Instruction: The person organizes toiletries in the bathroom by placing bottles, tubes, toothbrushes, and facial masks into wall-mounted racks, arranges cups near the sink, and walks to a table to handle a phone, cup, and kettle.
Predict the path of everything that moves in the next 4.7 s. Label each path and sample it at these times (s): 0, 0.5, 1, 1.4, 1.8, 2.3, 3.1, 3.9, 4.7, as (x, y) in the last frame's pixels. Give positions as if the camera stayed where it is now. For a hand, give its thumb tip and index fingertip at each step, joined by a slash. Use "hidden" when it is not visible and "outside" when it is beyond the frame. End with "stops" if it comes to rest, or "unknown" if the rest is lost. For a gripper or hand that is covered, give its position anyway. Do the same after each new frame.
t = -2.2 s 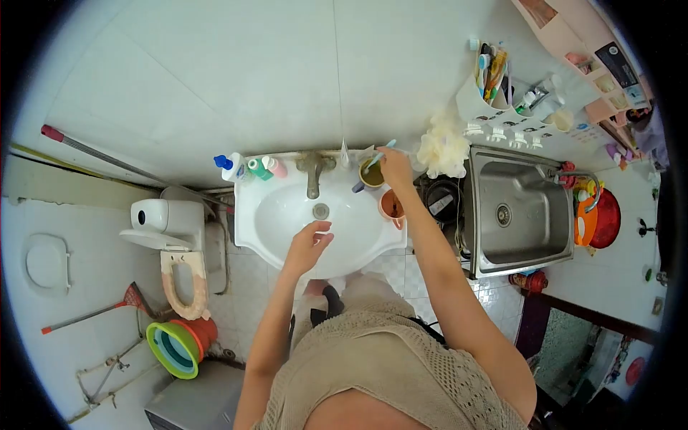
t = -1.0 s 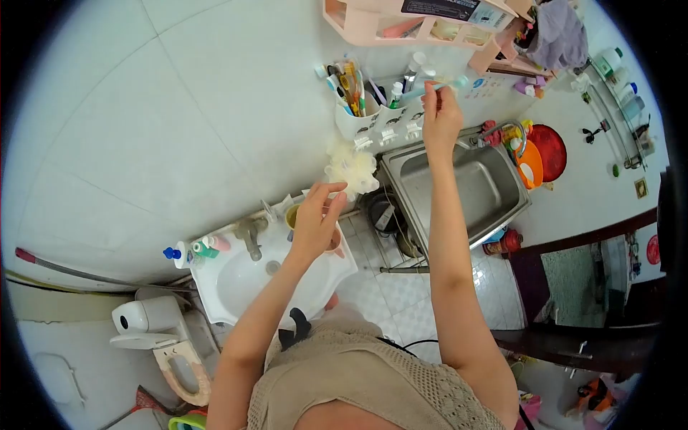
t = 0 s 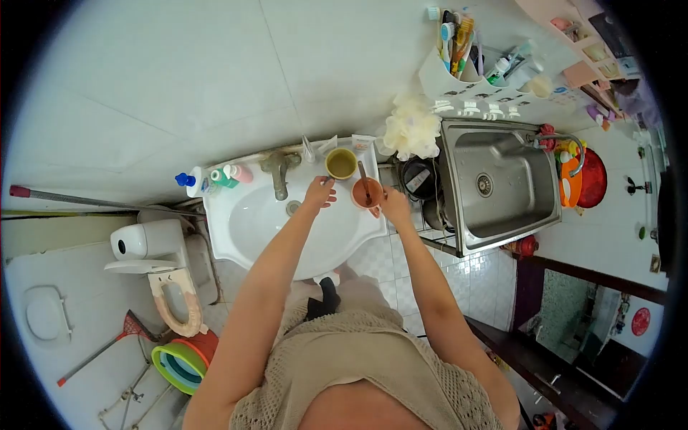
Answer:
purple mug with yellow inside: (341, 164) (331, 178) (329, 175) (326, 188) (352, 242) (434, 395) outside outside outside
orange mug: (368, 193) (363, 179) (362, 173) stops
left hand: (334, 179)/(327, 179) (332, 197)/(334, 203) (333, 195)/(336, 201) (330, 205)/(334, 212) (344, 256)/(345, 255) (411, 375)/(413, 368) outside outside outside
right hand: (378, 195)/(383, 192) (377, 180)/(378, 182) (372, 176)/(374, 178) (372, 187)/(379, 181) (368, 252)/(376, 236) (417, 385)/(456, 391) outside outside outside

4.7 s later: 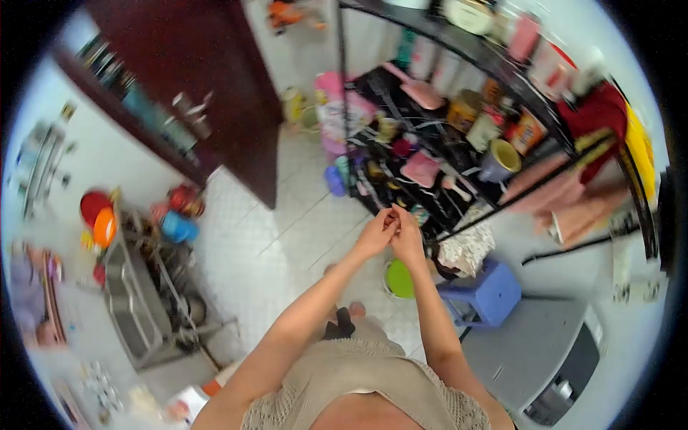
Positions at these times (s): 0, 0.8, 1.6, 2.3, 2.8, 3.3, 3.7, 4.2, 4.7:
left hand: (397, 223)/(394, 211) (163, 367)/(165, 365) (180, 423)/(185, 422) outside/(194, 429) (183, 426)/(188, 424) (186, 425)/(192, 424) (186, 427)/(192, 425) (175, 421)/(176, 418) (164, 428)/(163, 422)
right hand: (392, 232)/(395, 207) (174, 378)/(157, 369) (166, 411)/(160, 411) (169, 418)/(169, 418) (171, 405)/(170, 403) (173, 409)/(172, 406) (171, 417)/(165, 415) (164, 427)/(160, 428) outside

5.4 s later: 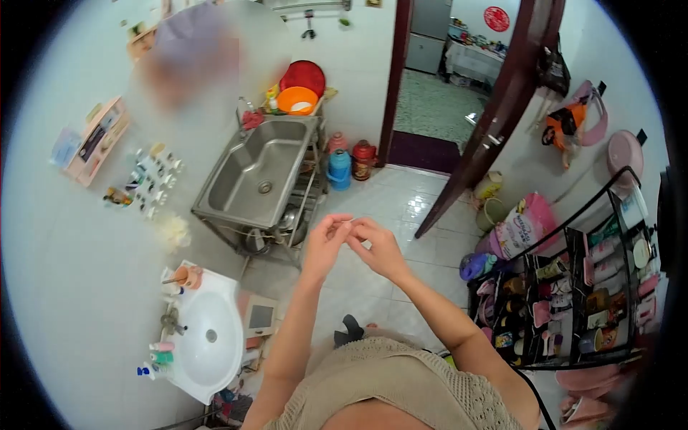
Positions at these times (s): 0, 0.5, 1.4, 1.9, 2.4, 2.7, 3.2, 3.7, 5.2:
left hand: (347, 224)/(350, 217) (439, 197)/(442, 192) (321, 14)/outside (354, 31)/outside (525, 226)/(539, 224) (522, 227)/(536, 223) (494, 209)/(509, 204) (419, 155)/(432, 146) (428, 7)/(434, 10)
right hand: (349, 241)/(349, 236) (452, 211)/(453, 197) unknown

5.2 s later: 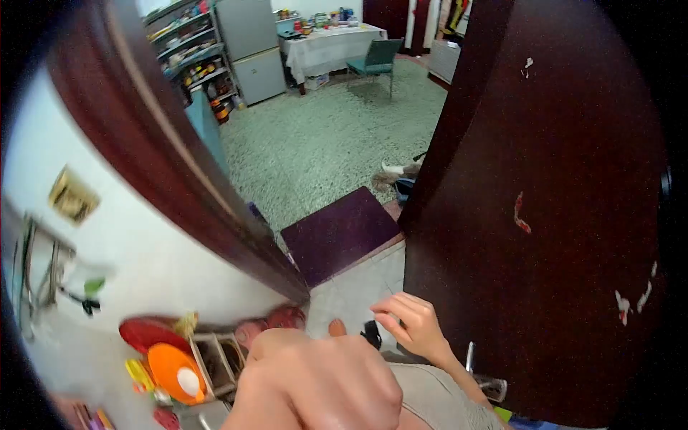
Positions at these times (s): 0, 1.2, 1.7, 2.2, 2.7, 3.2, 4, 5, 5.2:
black smartphone: hidden (299, 38) (299, 38) (299, 38) (299, 38) (299, 38) (300, 42) (338, 29) (342, 31)
left hand: outside outside/(309, 1) outside (298, 0)/outside (323, 15)/(321, 16) (327, 26)/(328, 29) (295, 46)/(297, 43) (336, 33)/(335, 30) (340, 34)/(339, 31)
right hand: (380, 313)/(381, 312) (326, 77)/(330, 77) (313, 54)/(316, 55) (319, 38)/(322, 39) (318, 30)/(319, 30) (324, 26)/(325, 26) (340, 20)/(341, 20) (346, 24)/(347, 24) (363, 27)/(364, 28)

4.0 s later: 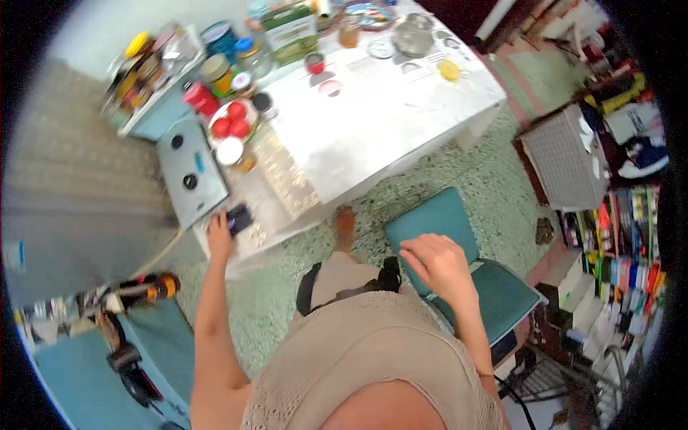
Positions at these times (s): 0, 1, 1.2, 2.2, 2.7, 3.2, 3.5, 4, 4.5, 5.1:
black smartphone: (235, 220) (370, 129) (381, 112) stops
glass kettle with metal lid: (414, 37) (414, 37) (414, 37) (414, 37) (415, 30) (421, 31) (432, 34) (467, 55) (489, 73) (492, 69)
clear plastic wrapper: hidden hidden hidden (422, 81) (382, 106) (383, 105) (411, 97) (426, 98) (437, 96) (433, 101)
left hand: (227, 233)/(224, 210) (359, 154)/(355, 123) (374, 136)/(367, 108) (425, 83)/(423, 84) (379, 109)/(378, 111) (378, 108)/(378, 110) (408, 100)/(408, 104) (425, 99)/(424, 104) (435, 94)/(432, 98) (435, 104)/(433, 109)
right hand: (406, 255)/(410, 250) (417, 139)/(416, 136) (461, 106)/(460, 104) (428, 79)/(427, 82) (405, 31)/(399, 35) (434, 30)/(438, 37) (446, 26)/(453, 37) (483, 44)/(492, 58) (500, 63)/(509, 73) (497, 62)/(510, 69)

